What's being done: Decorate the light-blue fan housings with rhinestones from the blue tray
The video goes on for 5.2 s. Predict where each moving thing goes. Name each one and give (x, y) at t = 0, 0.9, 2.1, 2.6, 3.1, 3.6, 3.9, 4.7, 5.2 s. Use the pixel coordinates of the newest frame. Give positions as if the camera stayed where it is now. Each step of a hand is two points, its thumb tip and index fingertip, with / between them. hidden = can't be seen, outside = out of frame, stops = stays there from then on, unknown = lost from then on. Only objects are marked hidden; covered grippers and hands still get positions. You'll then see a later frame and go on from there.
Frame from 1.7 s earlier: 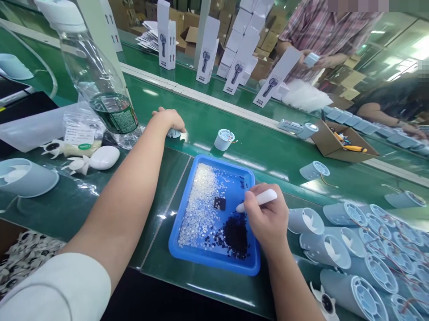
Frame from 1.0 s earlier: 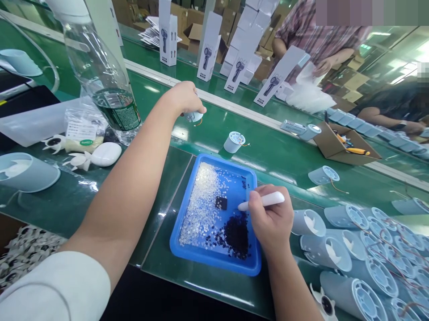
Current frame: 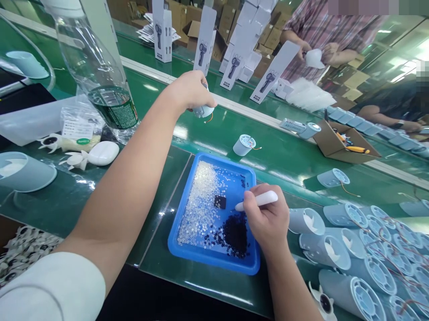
white rhinestone picker pen: (258, 201) (242, 214) (253, 201) (242, 194) (298, 175) (297, 175) (300, 174) (286, 170) (260, 168)
light-blue fan housing: (203, 107) (205, 108) (207, 107) (223, 95) (320, 107) (355, 99) hidden hidden (252, 103)
left hand: (219, 108)/(209, 91) (223, 105)/(211, 80) (230, 83)/(213, 83) (231, 79)/(232, 85) (271, 116)/(263, 127) (285, 121)/(271, 126) (293, 120)/(276, 127) (333, 93)/(294, 120) (236, 135)/(229, 117)
right hand: (245, 192)/(252, 201) (228, 207)/(236, 218) (241, 193)/(246, 201) (233, 189)/(239, 197) (305, 178)/(299, 172) (307, 176)/(297, 170) (310, 175)/(295, 167) (300, 172)/(259, 174) (266, 173)/(260, 173)

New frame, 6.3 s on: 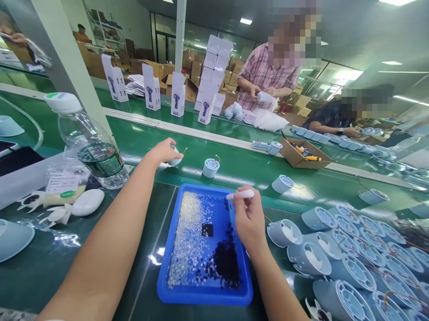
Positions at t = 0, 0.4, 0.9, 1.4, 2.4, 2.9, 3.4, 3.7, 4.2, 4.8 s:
white rhinestone picker pen: (241, 194) (241, 193) (237, 198) (233, 212) (261, 197) (245, 195) (252, 193) (242, 212) (228, 228) (225, 239)
light-blue fan housing: (174, 158) (185, 141) (187, 129) (196, 142) (243, 167) (271, 168) (268, 164) (204, 159) (198, 171) (198, 171)
light-blue fan housing: (136, 156) (136, 156) (136, 156) (136, 156) (136, 156) (136, 156) (136, 156) (136, 156) (136, 156) (158, 162)
left hand: (183, 158)/(175, 145) (193, 138)/(178, 123) (194, 117)/(181, 113) (206, 121)/(204, 127) (244, 156)/(234, 160) (250, 146)/(232, 162) (267, 162)/(244, 154) (206, 165)/(203, 152) (179, 146)/(172, 142) (165, 153)/(161, 146)
right hand: (236, 194)/(236, 194) (238, 191)/(238, 190) (234, 196)/(234, 199) (230, 209)/(227, 210) (259, 199)/(263, 194) (243, 201)/(234, 197) (253, 198)/(247, 190) (235, 207)/(239, 212) (218, 225)/(223, 231) (215, 236)/(221, 242)

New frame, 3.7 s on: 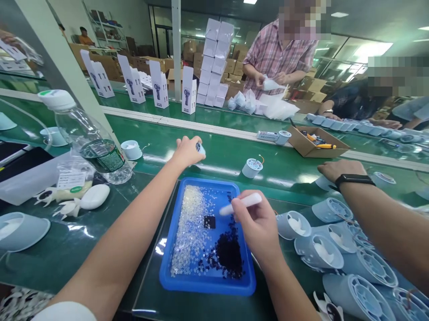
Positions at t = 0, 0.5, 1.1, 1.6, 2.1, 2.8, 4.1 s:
white rhinestone picker pen: (241, 203) (226, 220) (223, 231) (225, 224) (223, 236) (230, 220) (255, 189)
light-blue fan housing: (200, 150) (193, 163) (193, 163) (193, 163) (193, 163) (193, 163) hidden
light-blue fan housing: (131, 150) (131, 150) (156, 156) (164, 148) (161, 149) (159, 151) (228, 158)
left hand: (206, 158)/(202, 144) (178, 140)/(171, 136) (165, 148)/(160, 141) (180, 132)/(169, 124) (185, 128)/(173, 120) (185, 126)/(174, 119) (236, 146)/(230, 152)
right hand: (234, 199)/(238, 204) (216, 217)/(221, 222) (213, 227)/(219, 233) (215, 221)/(220, 228) (210, 233)/(217, 240) (218, 216)/(224, 223) (255, 190)/(252, 182)

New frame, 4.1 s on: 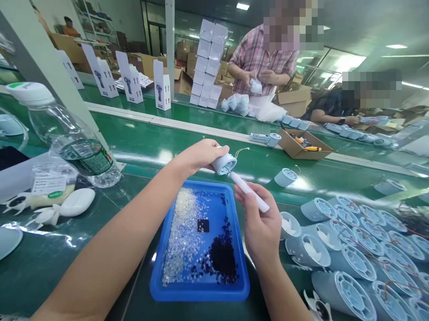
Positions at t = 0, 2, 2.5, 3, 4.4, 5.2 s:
white rhinestone picker pen: (249, 192) (244, 205) (246, 200) (247, 194) (219, 224) (218, 238)
light-blue fan housing: (225, 162) (243, 173) (238, 180) (245, 164) (203, 175) (203, 175)
light-blue fan housing: (44, 149) (44, 149) (44, 149) (44, 149) (44, 149) (156, 146)
left hand: (231, 148)/(224, 154) (244, 149)/(233, 168) (248, 156)/(231, 174) (264, 161)/(244, 165) (165, 145)/(157, 139) (168, 141)/(161, 131)
right hand: (249, 193)/(246, 184) (245, 205)/(240, 227) unknown

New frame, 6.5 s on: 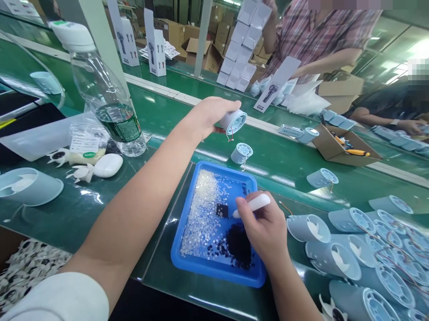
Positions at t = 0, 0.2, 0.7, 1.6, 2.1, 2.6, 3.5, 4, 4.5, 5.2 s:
white rhinestone picker pen: (252, 205) (251, 204) (249, 210) (282, 193) (282, 183) (283, 184) (294, 185) (323, 191) (333, 194) (258, 186)
light-blue fan housing: (233, 121) (234, 121) (233, 120) (246, 137) (263, 146) (272, 147) (303, 150) (311, 140) (333, 151) (229, 118)
left hand: (241, 103)/(242, 110) (242, 104)/(241, 111) (240, 102)/(239, 110) (250, 123)/(247, 131) (270, 134)/(259, 138) (279, 141)/(265, 141) (290, 141)/(274, 145) (282, 123)/(285, 140) (295, 133)/(288, 142) (233, 125)/(215, 116)
right hand: (240, 198)/(245, 210) (238, 198)/(244, 209) (237, 203)/(242, 216) (275, 186)/(273, 185) (284, 181)/(275, 174) (288, 181)/(275, 175) (305, 174)/(274, 176) (317, 172)/(289, 175) (317, 174)/(290, 182) (257, 187)/(253, 177)

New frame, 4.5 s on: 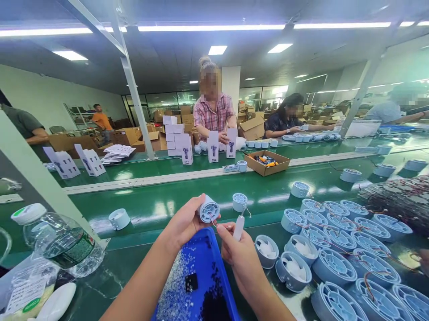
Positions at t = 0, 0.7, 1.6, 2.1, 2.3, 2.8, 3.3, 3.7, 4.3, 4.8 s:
white rhinestone picker pen: (239, 229) (204, 246) (204, 290) (203, 292) (203, 295) (203, 289) (201, 298) (201, 298) (202, 296) (205, 281)
light-blue fan housing: (208, 210) (159, 209) (164, 231) stops
light-blue fan housing: (119, 218) (119, 218) (140, 216) (148, 215) (149, 211) (151, 209) (151, 211) stops
left hand: (206, 195)/(207, 201) (177, 200)/(163, 200) (158, 212)/(147, 206) (158, 214)/(151, 202) (160, 208)/(154, 197) (163, 203)/(157, 193) (164, 204)/(159, 193) stops
right hand: (218, 223)/(219, 231) (200, 249)/(202, 237) (196, 283)/(206, 293) (194, 286)/(201, 299) (194, 287)/(201, 301) (195, 284)/(203, 297) (192, 290)/(202, 303) (192, 291)/(201, 304) (193, 288)/(201, 302) (198, 271)/(205, 284)

